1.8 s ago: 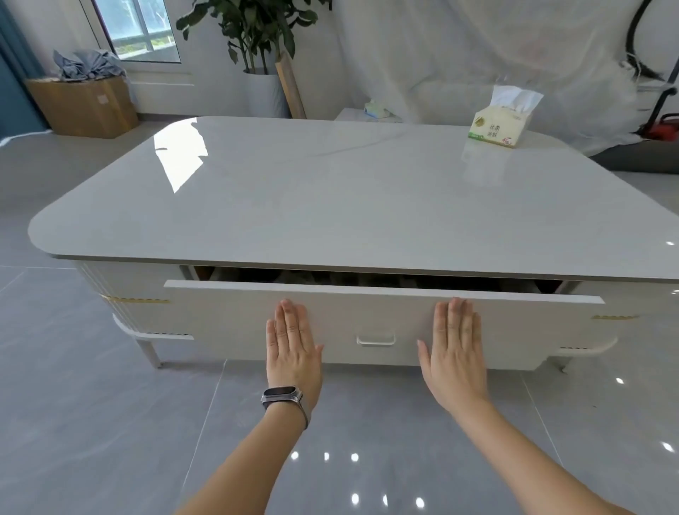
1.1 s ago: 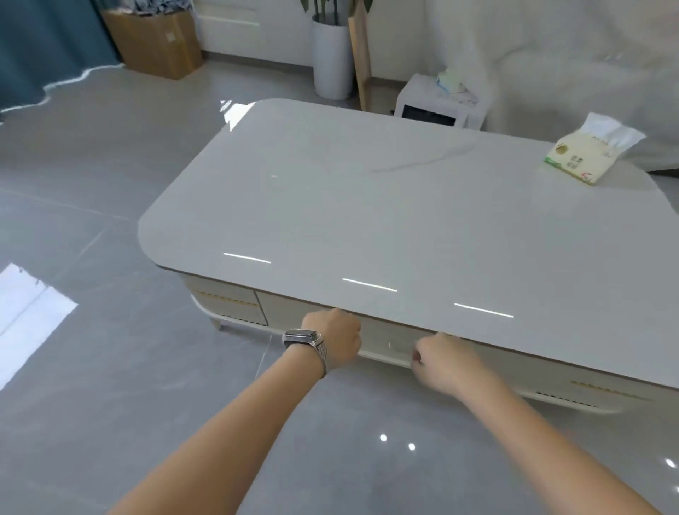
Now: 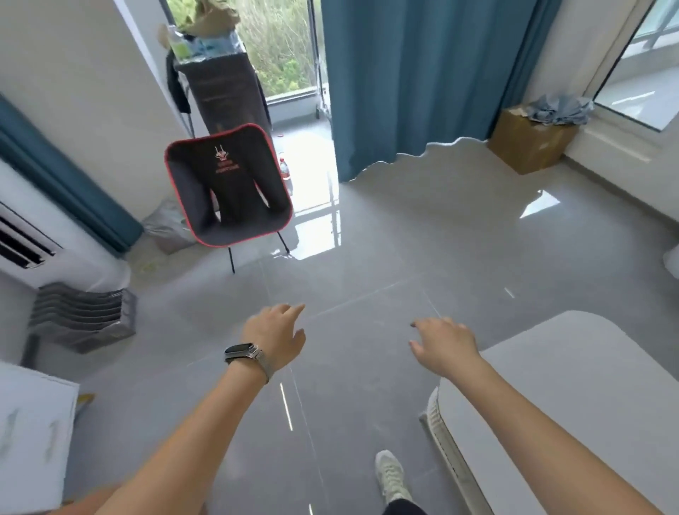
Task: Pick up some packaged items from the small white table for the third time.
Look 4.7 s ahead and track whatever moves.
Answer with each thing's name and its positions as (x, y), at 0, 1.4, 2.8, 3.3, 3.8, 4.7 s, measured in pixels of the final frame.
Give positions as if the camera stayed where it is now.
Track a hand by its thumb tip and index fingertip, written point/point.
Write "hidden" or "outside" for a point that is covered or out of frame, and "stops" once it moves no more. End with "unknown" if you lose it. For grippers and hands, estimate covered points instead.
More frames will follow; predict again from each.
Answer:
left hand: (303, 324)/(304, 298) outside outside outside outside outside
right hand: (411, 338)/(412, 320) outside outside outside outside outside

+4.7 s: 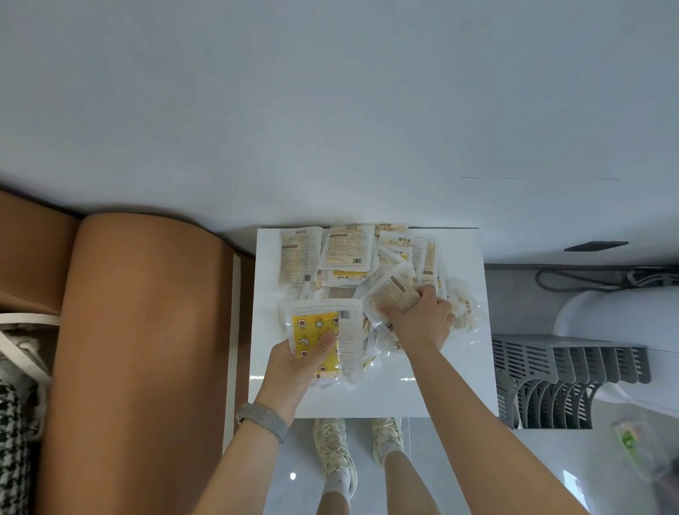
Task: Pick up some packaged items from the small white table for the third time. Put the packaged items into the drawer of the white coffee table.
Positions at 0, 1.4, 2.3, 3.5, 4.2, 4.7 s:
bunch of yellow-faced packets: (324, 338) (311, 347) (195, 429) hidden hidden hidden
bunch of white printed packets: (393, 294) (394, 326) (388, 344) hidden hidden hidden
left hand: (333, 338)/(334, 327) (319, 338)/(318, 332) (213, 410)/(216, 404) unknown
right hand: (380, 301)/(412, 293) (397, 363)/(406, 347) (373, 366)/(380, 319) unknown

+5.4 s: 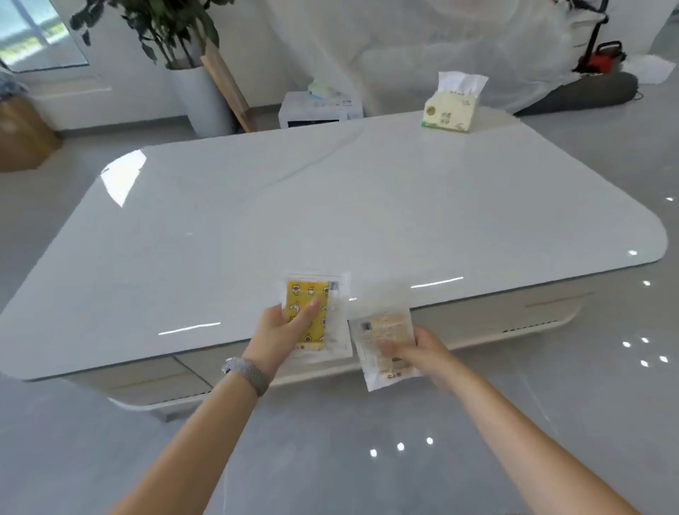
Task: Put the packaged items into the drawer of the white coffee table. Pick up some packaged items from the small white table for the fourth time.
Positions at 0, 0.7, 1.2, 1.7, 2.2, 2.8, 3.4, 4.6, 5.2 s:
white coffee table drawer: (345, 358) (351, 337) (392, 400) (389, 403) (389, 403) (389, 403) (367, 391) (333, 342) (333, 342)
bunch of yellow-faced packets: (316, 315) (283, 344) (281, 372) (279, 386) (274, 380) (309, 390) (312, 378) hidden hidden
bunch of white printed packets: (384, 346) (358, 381) (385, 476) (369, 363) (358, 397) (358, 397) (358, 397) hidden hidden
left hand: (322, 295)/(319, 321) (283, 326)/(292, 328) (283, 358)/(291, 360) (288, 364)/(290, 380) (271, 361)/(279, 349) (271, 384)/(266, 397) (316, 418)/(281, 332) (241, 364)/(249, 312) unknown
right hand: (376, 354)/(376, 336) (355, 383)/(355, 363) (394, 501)/(378, 470) (358, 366)/(365, 362) (316, 336)/(315, 344) (344, 376)/(346, 371) (382, 363)/(389, 323) (360, 331)/(364, 290) unknown

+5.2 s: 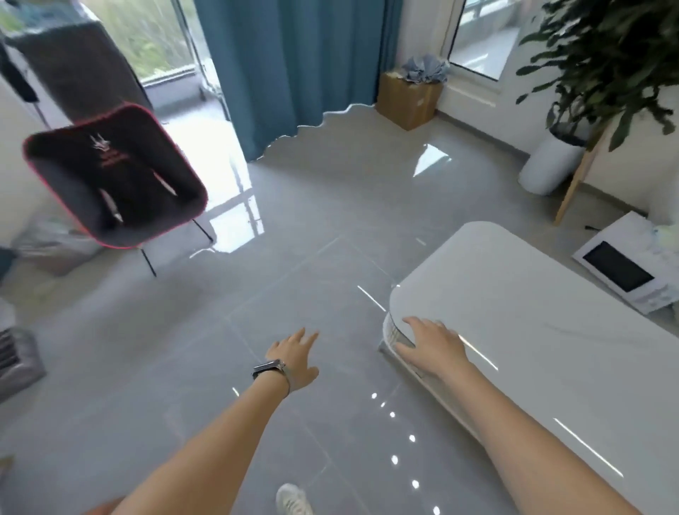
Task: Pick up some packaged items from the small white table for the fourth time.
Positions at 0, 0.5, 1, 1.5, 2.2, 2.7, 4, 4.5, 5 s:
left hand: (317, 366)/(317, 327) (119, 312)/(116, 288) outside outside outside outside outside outside outside
right hand: (396, 341)/(404, 319) (201, 243)/(207, 225) outside outside outside outside outside outside outside

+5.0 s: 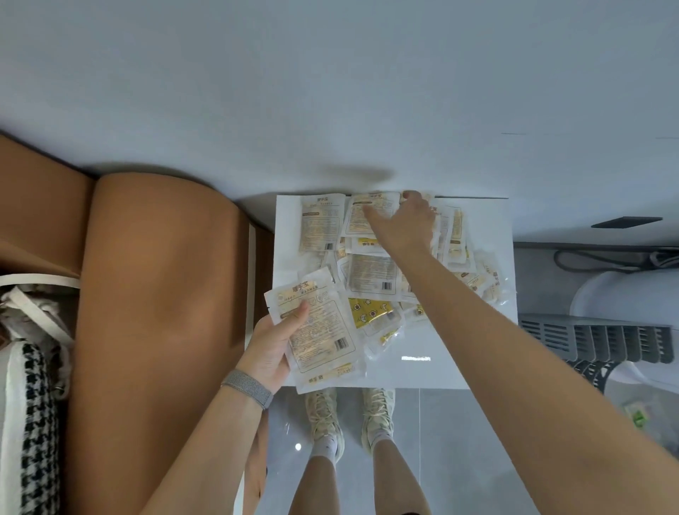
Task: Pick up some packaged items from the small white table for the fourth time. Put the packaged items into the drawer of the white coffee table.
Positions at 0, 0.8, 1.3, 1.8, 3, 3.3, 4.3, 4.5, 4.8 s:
fanned bunch of white printed packets: (316, 329) (316, 315) (319, 326) (330, 335) (315, 341) (307, 343) hidden hidden hidden
stack of white printed packets: (370, 216) (395, 216) (432, 260) (432, 248) (397, 231) (414, 265) hidden hidden hidden
left hand: (310, 307)/(319, 297) (316, 293)/(320, 284) (317, 304)/(321, 294) (328, 312)/(332, 303) (312, 317)/(315, 307) (305, 314)/(306, 308) unknown
right hand: (365, 204)/(403, 196) (399, 200)/(414, 209) (447, 262)/(450, 248) (441, 240)/(434, 237) (384, 224)/(400, 221) (410, 258)/(411, 243) unknown

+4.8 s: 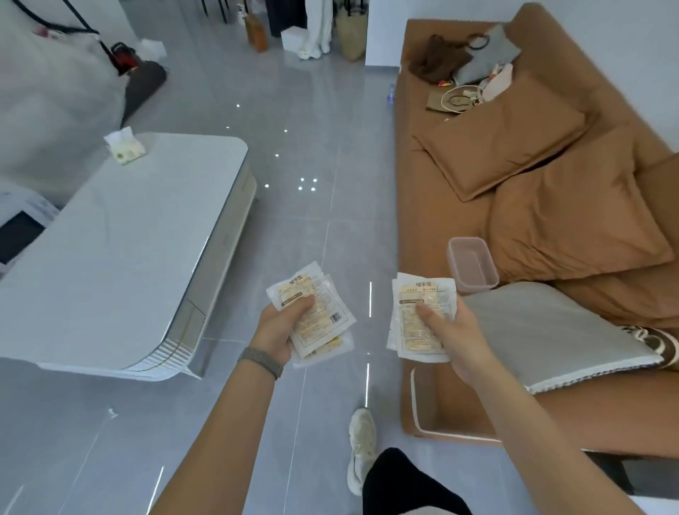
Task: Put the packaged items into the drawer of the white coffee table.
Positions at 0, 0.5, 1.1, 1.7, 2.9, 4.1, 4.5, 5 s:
white coffee table drawer: (221, 250) (221, 250) (221, 250) (221, 250) (220, 240) (253, 225) stops
fanned bunch of white printed packets: (312, 314) (254, 212) (186, 180) (237, 203) (234, 258) (231, 260) (227, 262) (232, 249)
stack of white printed packets: (422, 316) (334, 184) (251, 140) (254, 160) (238, 247) (216, 244) (222, 251) (246, 235)
left hand: (315, 301)/(316, 294) (253, 201)/(252, 201) (180, 173)/(181, 176) (231, 200)/(229, 202) (229, 254)/(225, 255) (226, 257)/(221, 256) (221, 260)/(215, 259) (228, 248)/(222, 246)
right hand: (416, 304)/(418, 294) (321, 165)/(323, 164) (236, 124)/(239, 125) (245, 152)/(244, 153) (239, 250)/(230, 246) (214, 243)/(203, 242) (225, 250)/(221, 248) (231, 239)/(228, 253)

